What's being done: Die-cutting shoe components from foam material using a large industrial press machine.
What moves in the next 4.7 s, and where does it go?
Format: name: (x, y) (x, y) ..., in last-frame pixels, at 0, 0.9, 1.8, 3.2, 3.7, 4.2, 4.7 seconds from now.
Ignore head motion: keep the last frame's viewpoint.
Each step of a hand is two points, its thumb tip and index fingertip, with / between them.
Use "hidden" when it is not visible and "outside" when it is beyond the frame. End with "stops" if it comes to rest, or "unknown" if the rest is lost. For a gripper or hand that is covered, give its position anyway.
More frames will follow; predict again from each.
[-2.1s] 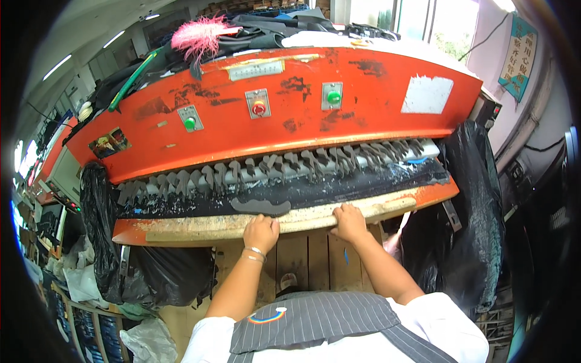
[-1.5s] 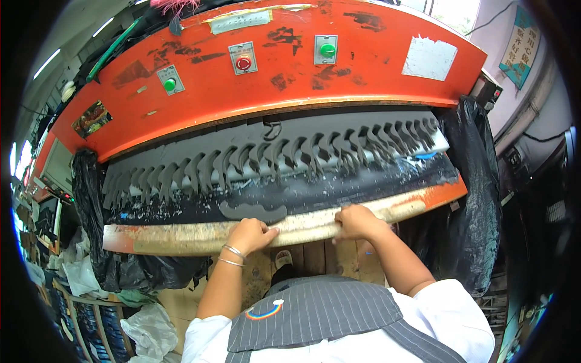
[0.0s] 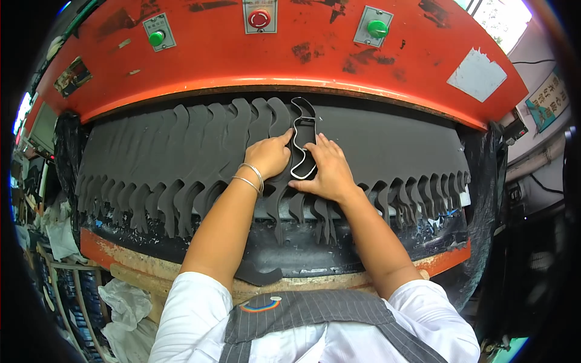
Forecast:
curved metal cutting die: (303, 138) hidden hidden (288, 117) (283, 111) (287, 114) (314, 116)
sliding press table with wooden edge: (286, 254) (286, 254) (342, 218) (284, 237) stops
left hand: (283, 150)/(290, 132) (190, 157)/(183, 174) (261, 259)/(244, 246) (232, 97)/(239, 102) (292, 149)/(284, 139) (301, 133)/(284, 130) (292, 123)/(299, 112)
right hand: (294, 184)/(309, 145) (349, 121)/(395, 96) (321, 255)/(330, 235) (282, 296)/(265, 292) (289, 120)/(288, 106) (293, 132)/(292, 125) (316, 136)/(311, 126)

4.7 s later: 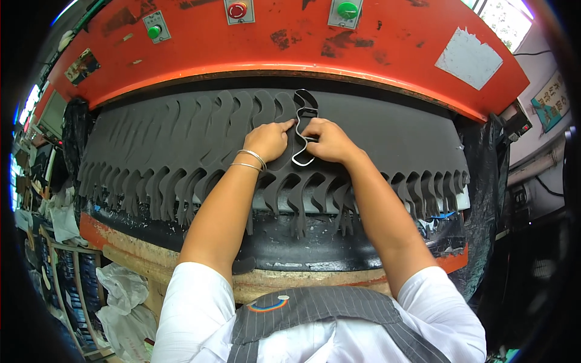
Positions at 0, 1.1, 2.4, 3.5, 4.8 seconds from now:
curved metal cutting die: (304, 128) (291, 141) hidden (297, 100) (325, 115)
sliding press table with wooden edge: (277, 254) (277, 254) (289, 210) (286, 234) (286, 234)
left hand: (283, 133)/(293, 121) (118, 72)/(123, 85) (251, 239)/(243, 234) (307, 122)/(293, 104) (306, 114)/(309, 106)
right hand: (306, 149)/(302, 136) (363, 56)/(376, 59) (333, 259)/(346, 233) (309, 118)/(309, 115) (321, 144)/(329, 109)

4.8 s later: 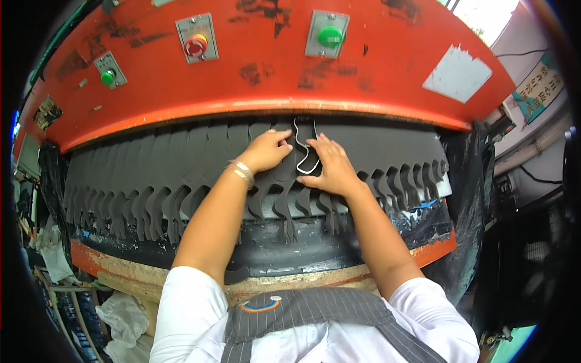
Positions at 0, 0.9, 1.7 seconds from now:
left hand: (287, 147)/(289, 134) (296, 206)/(295, 227) (310, 224)/(319, 227)
right hand: (303, 180)/(311, 141) (230, 301)/(228, 294) outside

